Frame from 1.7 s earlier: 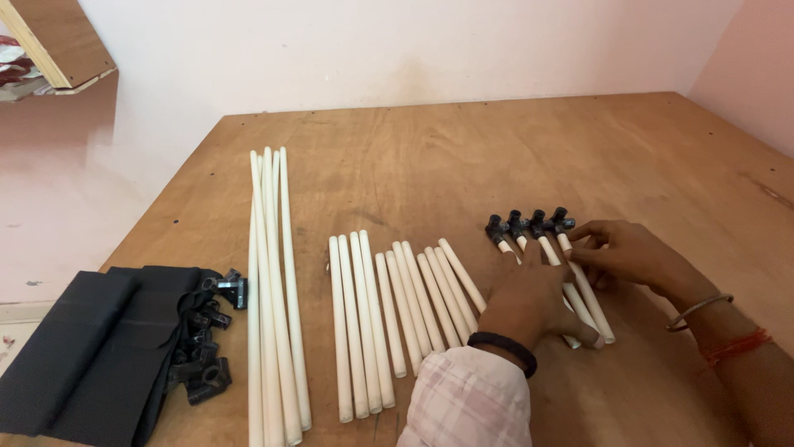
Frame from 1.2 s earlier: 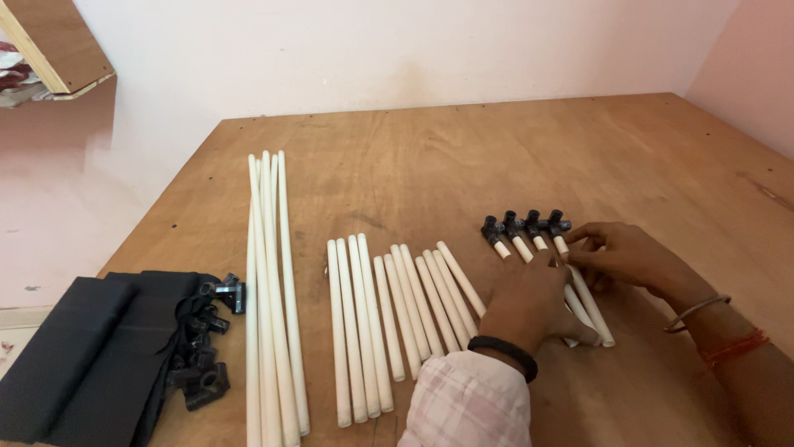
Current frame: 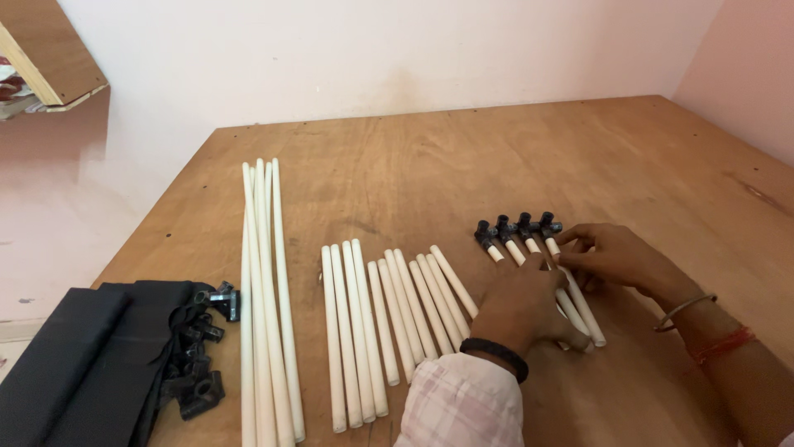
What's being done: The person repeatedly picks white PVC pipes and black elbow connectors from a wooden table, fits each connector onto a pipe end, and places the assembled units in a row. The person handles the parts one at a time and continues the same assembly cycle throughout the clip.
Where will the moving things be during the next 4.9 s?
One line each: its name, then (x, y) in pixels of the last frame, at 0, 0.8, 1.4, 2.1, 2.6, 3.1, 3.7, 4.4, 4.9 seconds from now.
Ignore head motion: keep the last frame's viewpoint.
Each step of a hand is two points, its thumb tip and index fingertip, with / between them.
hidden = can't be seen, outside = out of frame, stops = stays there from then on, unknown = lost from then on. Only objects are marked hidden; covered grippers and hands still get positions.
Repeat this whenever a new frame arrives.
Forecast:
short white PVC pipe: (458, 287) (458, 287) (458, 287) (458, 287) (458, 287) (458, 287) (458, 287) (473, 290) (524, 250)
black elbow connector: hidden hidden hidden hidden hidden hidden hidden (238, 299) (470, 185)
left hand: (585, 356)/(563, 285) (573, 362)/(570, 294) (574, 364)/(567, 291) (570, 318)/(550, 274) (391, 293)/(375, 282) (227, 333)/(198, 305) (237, 323)/(237, 290) (241, 301)/(237, 287) (474, 190)/(456, 171)
right hand: (556, 254)/(557, 247) (554, 256)/(559, 247) (555, 256)/(559, 247) (557, 247)/(571, 243) (483, 348)/(471, 322) (474, 339)/(463, 321) (476, 335)/(466, 320) (490, 324)/(485, 297) (548, 278)/(535, 233)

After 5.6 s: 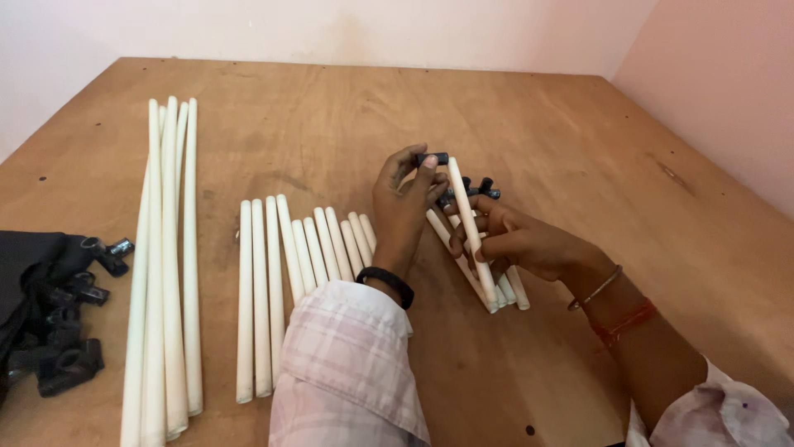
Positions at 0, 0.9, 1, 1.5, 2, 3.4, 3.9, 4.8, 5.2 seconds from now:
short white PVC pipe: (473, 231) (470, 241) (470, 238) (469, 233) (477, 237) (490, 232) stops
black elbow connector: (431, 160) (436, 158) (437, 157) (438, 153) (439, 148) (429, 153) (428, 152) (435, 142) (432, 144)
left hand: (431, 161)/(426, 148) (440, 162)/(429, 141) (437, 162)/(427, 141) (439, 159)/(426, 140) (434, 154)/(423, 143) (415, 156)/(421, 137) (424, 153)/(425, 139) stops
right hand: (479, 254)/(452, 214) (462, 250)/(441, 211) (461, 251)/(440, 212) (461, 243)/(444, 206) (464, 248)/(444, 207) (473, 231)/(452, 199) (471, 237)/(447, 197) (464, 204)/(449, 197) (460, 203)/(447, 194)

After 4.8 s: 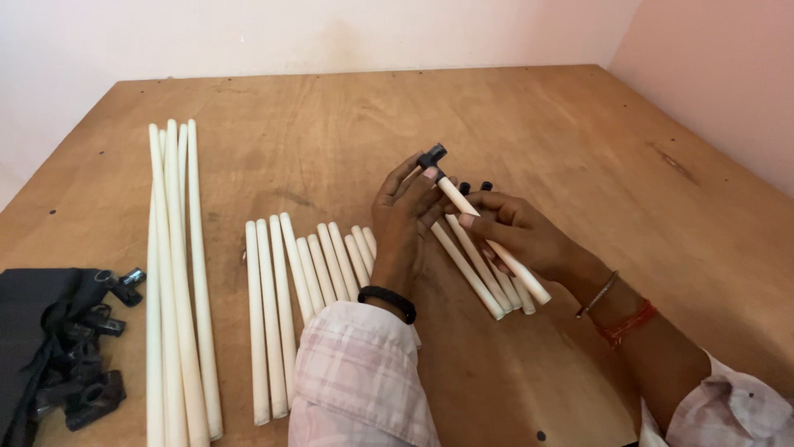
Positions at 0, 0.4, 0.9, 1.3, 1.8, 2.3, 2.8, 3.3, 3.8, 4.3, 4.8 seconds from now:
short white PVC pipe: (494, 240) (491, 241) (497, 235) (495, 237) (497, 240) (500, 242) (503, 241) (503, 242) (511, 257) (549, 237) (541, 250)
black elbow connector: (432, 159) (429, 161) (430, 159) (429, 160) (434, 161) (436, 163) (439, 164) (440, 164) (460, 171) (522, 173) (517, 189)
left hand: (429, 171)/(425, 154) (428, 173)/(421, 155) (432, 173)/(424, 154) (433, 172)/(422, 154) (437, 174)/(428, 156) (437, 176)/(430, 158) (442, 179)/(433, 160) (443, 178)/(434, 159) (450, 176)/(439, 158) (446, 202)/(425, 183) (449, 208)/(423, 201)
right hand: (464, 219)/(449, 211) (461, 218)/(447, 209) (465, 222)/(458, 210) (467, 215)/(458, 209) (471, 209)/(460, 213) (469, 210)/(461, 212) (472, 210)/(464, 211) (475, 213)/(468, 211) (475, 199)/(479, 213) (528, 191)/(535, 210) (518, 207)/(532, 226)

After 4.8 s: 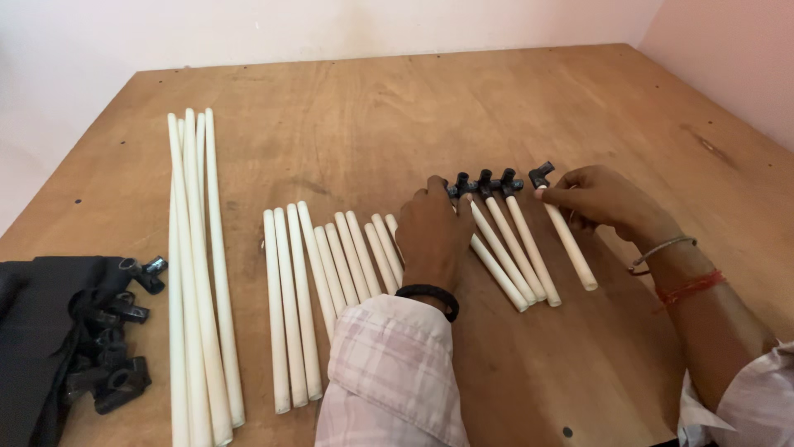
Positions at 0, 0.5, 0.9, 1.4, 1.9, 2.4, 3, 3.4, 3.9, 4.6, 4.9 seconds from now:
short white PVC pipe: (567, 238) (550, 248) (548, 249) (546, 248) (546, 249) (545, 246) (544, 244) (546, 243) (542, 240) (543, 231) (542, 228)
black elbow connector: (541, 175) (531, 181) (531, 182) (530, 181) (532, 182) (527, 182) (528, 181) (528, 179) (519, 176) (521, 169) (517, 167)
left hand: (470, 196)/(442, 189) (469, 197)/(439, 192) (471, 203)/(442, 190) (469, 200)/(443, 191) (464, 201)/(444, 188) (449, 198)/(434, 192) (497, 249)/(480, 227) (495, 250)/(480, 231) (495, 248)/(482, 233) (488, 234)/(462, 230) (474, 223)/(450, 217)
right hand: (541, 194)/(556, 213) (537, 201)/(546, 213) (538, 208)/(545, 212) (535, 207)/(543, 212) (531, 207)/(542, 214) (543, 203)/(545, 214) (535, 238)/(549, 246) (532, 235)/(547, 245) (532, 236)/(541, 240) (537, 223)/(544, 227) (531, 223)/(542, 225)

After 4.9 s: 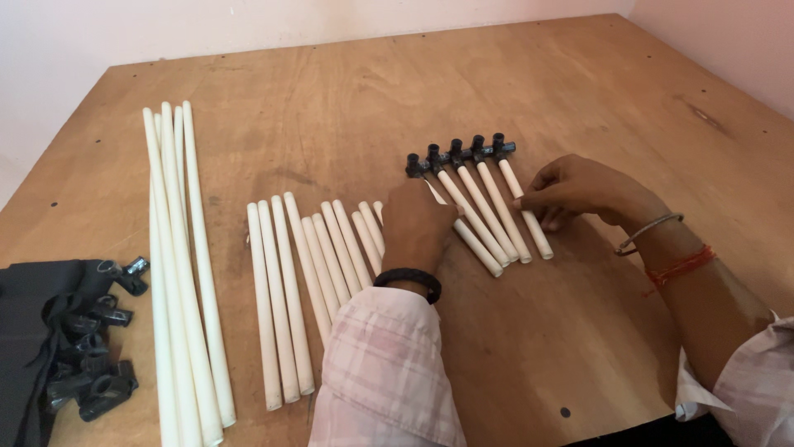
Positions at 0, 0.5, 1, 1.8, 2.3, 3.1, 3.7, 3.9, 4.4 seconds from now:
short white PVC pipe: (526, 209) (522, 211) (520, 210) (532, 229) (537, 240) stops
black elbow connector: (501, 147) (502, 148) (502, 147) (513, 161) stops
short white PVC pipe: (381, 216) (381, 216) (381, 216) (381, 216) (381, 216) (381, 216) (381, 216) (409, 265) (417, 269)
left hand: (460, 207)/(436, 202) (460, 205)/(436, 201) (459, 203)/(441, 199) (468, 215)/(447, 210) (442, 158)/(420, 188) (211, 233)/(189, 240) (100, 259)/(92, 244) (140, 272)/(129, 254) (131, 262)/(123, 259)
right hand: (518, 203)/(530, 206) (515, 205)/(526, 209) (514, 206)/(524, 208) (521, 215)/(547, 226) (475, 210)/(483, 196) (449, 268)/(439, 228) (439, 341)/(407, 273) (439, 342)/(404, 278) (452, 349)/(415, 313)

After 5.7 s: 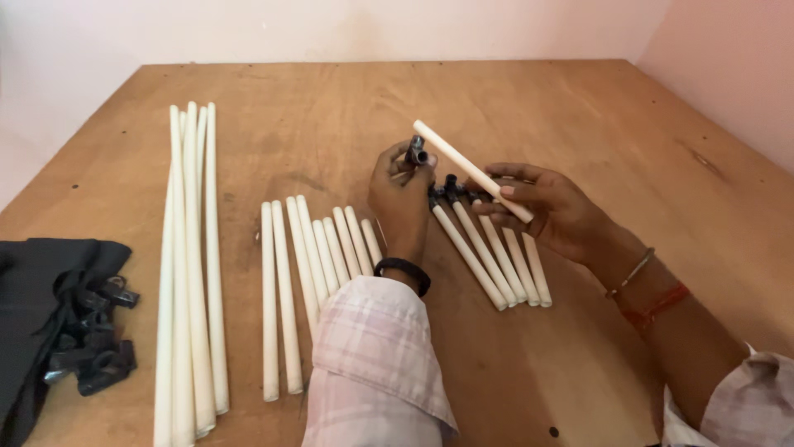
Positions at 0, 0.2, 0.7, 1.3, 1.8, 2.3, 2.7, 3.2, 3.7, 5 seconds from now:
short white PVC pipe: (473, 171) (475, 186) (480, 223) (482, 234) (483, 226) (482, 220) (487, 219) (491, 224) (494, 228) (539, 214)
black elbow connector: (417, 153) (407, 146) (427, 139) (438, 136) (433, 130) (429, 133) (441, 130) (451, 135) (454, 142) (483, 144)
left hand: (431, 159)/(414, 143) (422, 152)/(406, 136) (438, 149)/(419, 130) (460, 154)/(424, 120) (443, 140)/(427, 122) (434, 141)/(425, 127) (446, 139)/(436, 126) (448, 144)/(447, 130) (452, 150)/(451, 136) (469, 154)/(457, 146)
right hand: (506, 186)/(485, 170) (502, 201)/(473, 183) (484, 235)/(464, 222) (486, 249)/(465, 221) (487, 248)/(462, 222) (487, 238)/(466, 220) (487, 237)/(469, 220) (489, 234)/(473, 212) (491, 234)/(477, 214) (528, 201)/(517, 193)

